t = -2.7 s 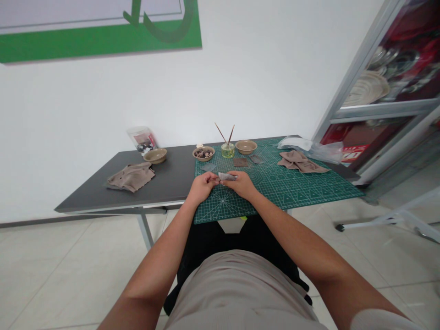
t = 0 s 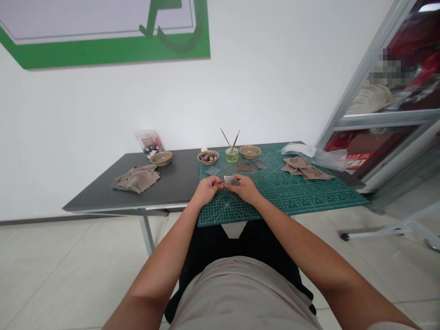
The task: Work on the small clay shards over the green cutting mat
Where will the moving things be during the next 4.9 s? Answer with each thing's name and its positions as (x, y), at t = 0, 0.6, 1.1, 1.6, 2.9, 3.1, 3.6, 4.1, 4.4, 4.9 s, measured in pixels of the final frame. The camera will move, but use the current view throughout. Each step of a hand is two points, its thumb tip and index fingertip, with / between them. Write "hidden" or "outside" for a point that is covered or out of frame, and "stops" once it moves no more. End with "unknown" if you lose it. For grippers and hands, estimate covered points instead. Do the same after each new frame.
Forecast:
small dark brown clay piece: (221, 183) (220, 182) (206, 175) (203, 174) (198, 174) (196, 175) (203, 176) (210, 176) (217, 178) (220, 178)
gray sandpaper square: (230, 181) (231, 179) hidden hidden hidden hidden hidden (230, 169) stops
gray sandpaper square: (213, 171) (213, 171) (213, 171) (213, 171) (209, 173) (207, 174) (223, 175) (238, 175) (237, 178) (240, 175)
left hand: (222, 186)/(224, 186) (224, 185)/(221, 183) (212, 176)/(210, 172) (208, 174)/(205, 171) (203, 172)/(202, 171) (200, 172)/(200, 172) (203, 171)/(206, 170) (215, 178)/(214, 173) (218, 184)/(222, 177) (225, 181)/(224, 178)
right hand: (225, 185)/(228, 185) (226, 184)/(229, 185) (234, 170)/(223, 160) (224, 176)/(223, 170) (206, 173)/(211, 174) (206, 171)/(209, 171) (228, 169)/(226, 173) (239, 173)/(240, 173) (236, 181)/(237, 182) (236, 178)/(234, 175)

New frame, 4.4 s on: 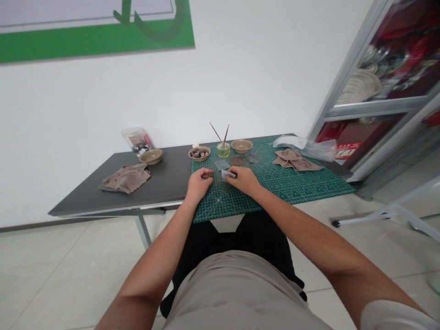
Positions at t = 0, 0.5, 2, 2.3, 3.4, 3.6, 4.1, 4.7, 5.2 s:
gray sandpaper square: (227, 174) (229, 171) (218, 177) (216, 178) (218, 176) (219, 177) (223, 178) (223, 178) (220, 180)
left hand: (209, 180)/(213, 173) (216, 177)/(215, 175) stops
right hand: (227, 177)/(229, 177) (227, 173)/(225, 170) (222, 180)/(217, 172) (223, 183)/(213, 175) (224, 181)/(216, 171) (223, 181)/(216, 172) (224, 180)/(221, 175) (224, 181)/(221, 176) (222, 183)/(214, 176)

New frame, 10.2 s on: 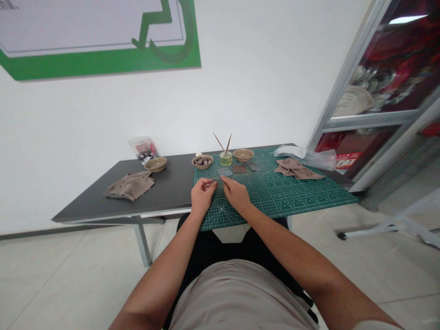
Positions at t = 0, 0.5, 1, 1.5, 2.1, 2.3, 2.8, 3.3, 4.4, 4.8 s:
right hand: (225, 185)/(219, 176) (222, 186)/(218, 178) (221, 186)/(216, 178) (224, 186)/(216, 180) (225, 183)/(219, 181) (224, 185)/(217, 182) stops

